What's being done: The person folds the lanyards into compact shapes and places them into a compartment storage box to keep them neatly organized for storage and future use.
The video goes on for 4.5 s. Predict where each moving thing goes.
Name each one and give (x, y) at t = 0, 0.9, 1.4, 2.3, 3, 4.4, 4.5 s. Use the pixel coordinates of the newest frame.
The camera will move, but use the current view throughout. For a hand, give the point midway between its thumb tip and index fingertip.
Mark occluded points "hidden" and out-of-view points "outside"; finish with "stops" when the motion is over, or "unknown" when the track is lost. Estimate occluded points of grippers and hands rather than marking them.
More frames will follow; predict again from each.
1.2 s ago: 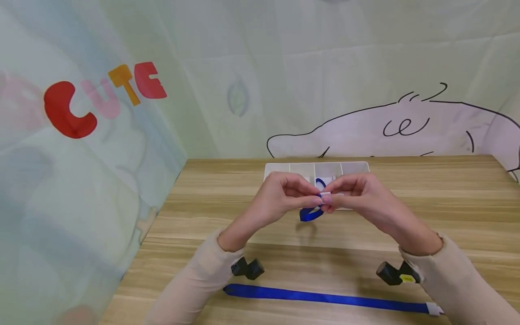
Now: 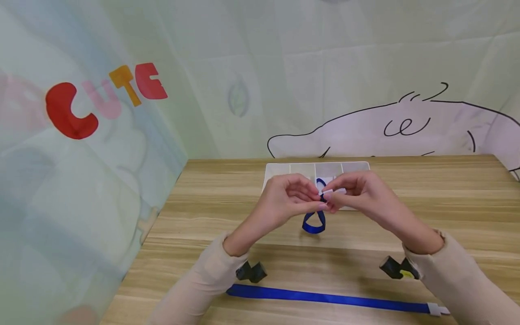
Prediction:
blue lanyard with white clip: (318, 212) (326, 209) (334, 199) (345, 194) (346, 194) (338, 196) (337, 197)
left hand: (310, 200) (306, 223) (289, 215) (282, 204) (282, 203) (286, 191) (289, 192)
right hand: (314, 195) (329, 190) (353, 183) (375, 186) (376, 186) (359, 183) (355, 183)

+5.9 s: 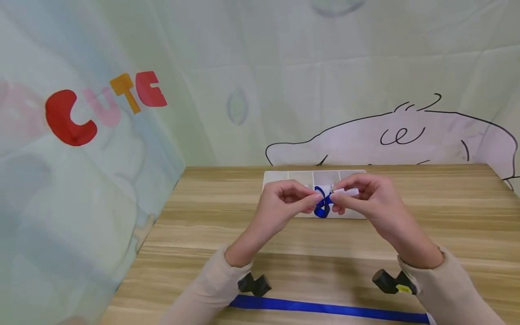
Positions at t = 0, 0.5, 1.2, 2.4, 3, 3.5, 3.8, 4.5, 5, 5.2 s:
blue lanyard with white clip: (326, 203) (325, 200) (323, 195) (326, 190) (327, 192) (329, 196) (327, 205) (329, 217) stops
left hand: (308, 196) (309, 194) (308, 193) (300, 186) (298, 189) (296, 203) (292, 210) (289, 221) stops
right hand: (322, 193) (314, 193) (310, 192) (316, 191) (321, 189) (329, 190) (332, 199) (334, 211) stops

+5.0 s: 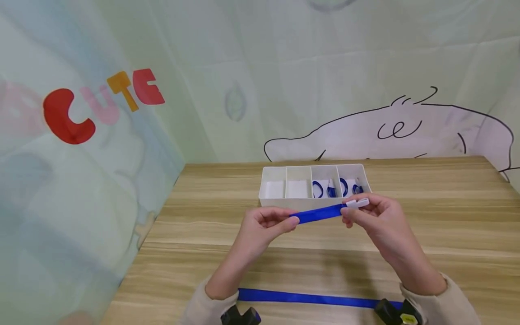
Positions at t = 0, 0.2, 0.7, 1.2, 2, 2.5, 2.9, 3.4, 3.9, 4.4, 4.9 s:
blue lanyard with white clip: (326, 212) (326, 213) (327, 214) (327, 214) (327, 214) (328, 214) (327, 216) (324, 220) (324, 221) (321, 220) (316, 220)
left hand: (287, 217) (287, 217) (288, 216) (288, 216) (289, 217) (293, 217) (296, 218) (301, 220) (305, 221) (302, 219) (299, 217)
right hand: (331, 206) (331, 207) (331, 209) (331, 209) (330, 209) (328, 209) (325, 211) (314, 219) (309, 222) stops

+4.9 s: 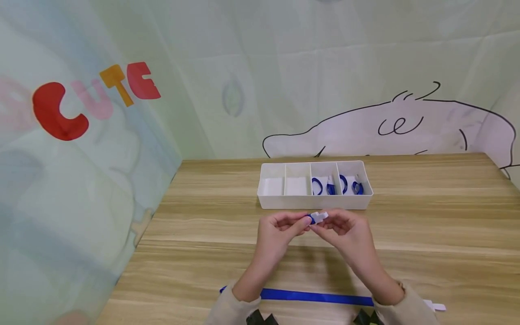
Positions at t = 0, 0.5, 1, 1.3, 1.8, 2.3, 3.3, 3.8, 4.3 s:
blue lanyard with white clip: (316, 218) (313, 217) (314, 218) (316, 219) (320, 214) (324, 207) (321, 194) (317, 188) (314, 180)
left hand: (298, 215) (297, 215) (299, 216) (300, 217) (298, 213) (285, 201) (256, 173) stops
right hand: (304, 221) (302, 222) (303, 222) (305, 221) (309, 214) (313, 208) (310, 195) (308, 187) (303, 179)

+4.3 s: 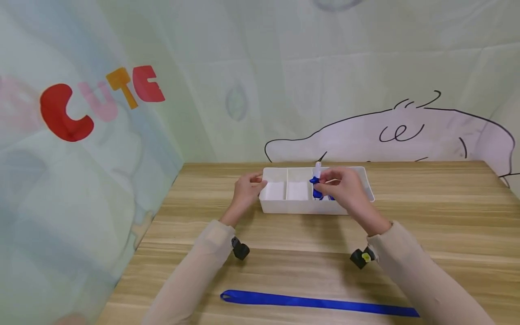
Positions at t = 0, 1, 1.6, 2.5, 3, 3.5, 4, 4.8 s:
blue lanyard with white clip: (317, 184) (299, 186) (297, 192) (294, 193) (300, 192) stops
left hand: (255, 177) (256, 177) (256, 177) (256, 177) (256, 177) (251, 173) (247, 174) (242, 173)
right hand: (306, 183) (288, 184) (286, 185) (284, 185) (287, 174) (294, 174) (303, 177) (326, 192)

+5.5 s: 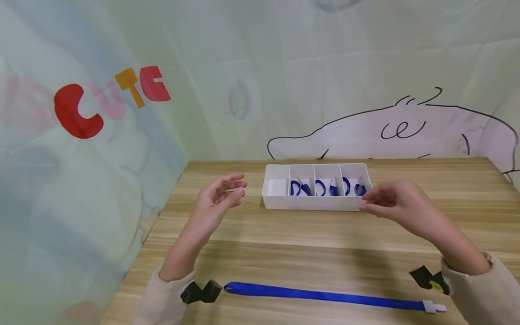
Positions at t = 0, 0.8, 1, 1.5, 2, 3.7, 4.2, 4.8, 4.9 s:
left hand: (234, 182) (241, 224) (242, 237) (241, 257) (241, 270) (230, 282) (229, 282) stops
right hand: (349, 205) (371, 247) (378, 257) (391, 279) (394, 283) (411, 293) stops

